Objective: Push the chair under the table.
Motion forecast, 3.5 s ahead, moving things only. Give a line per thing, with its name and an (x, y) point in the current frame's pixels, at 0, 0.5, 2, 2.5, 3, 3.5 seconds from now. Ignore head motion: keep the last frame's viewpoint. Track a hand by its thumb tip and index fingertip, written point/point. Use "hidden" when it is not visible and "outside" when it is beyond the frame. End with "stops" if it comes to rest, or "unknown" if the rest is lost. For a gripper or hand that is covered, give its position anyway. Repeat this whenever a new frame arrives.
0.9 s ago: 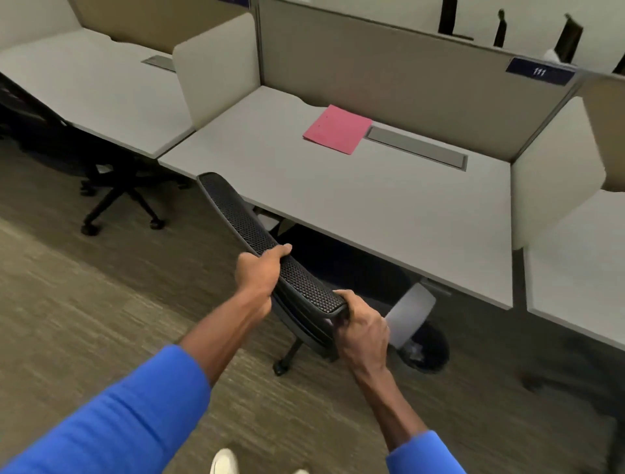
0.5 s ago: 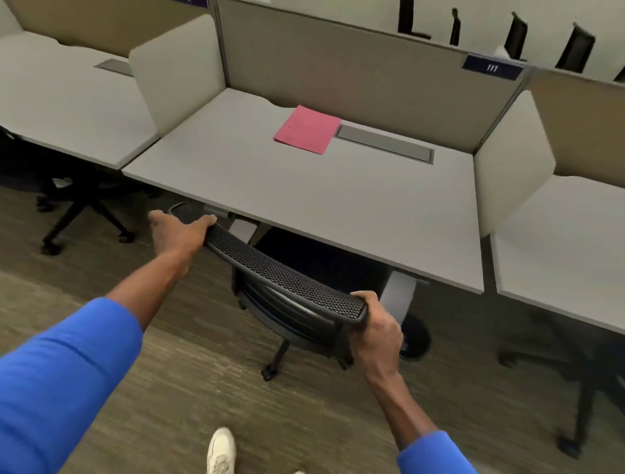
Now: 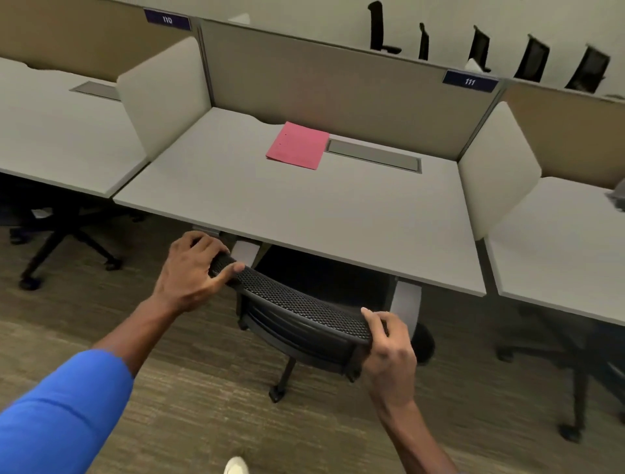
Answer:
black mesh-back office chair: (303, 321) (282, 322) (246, 269) (264, 245) (269, 243) (270, 244)
left hand: (240, 265)/(227, 255) (214, 303)/(203, 269) (200, 235)/(187, 213) (219, 216)/(206, 196) (220, 215)/(211, 193) (222, 216)/(212, 193)
right hand: (384, 343)/(370, 313) (355, 349)/(350, 323) (332, 270)/(321, 249) (342, 240)/(333, 225) stops

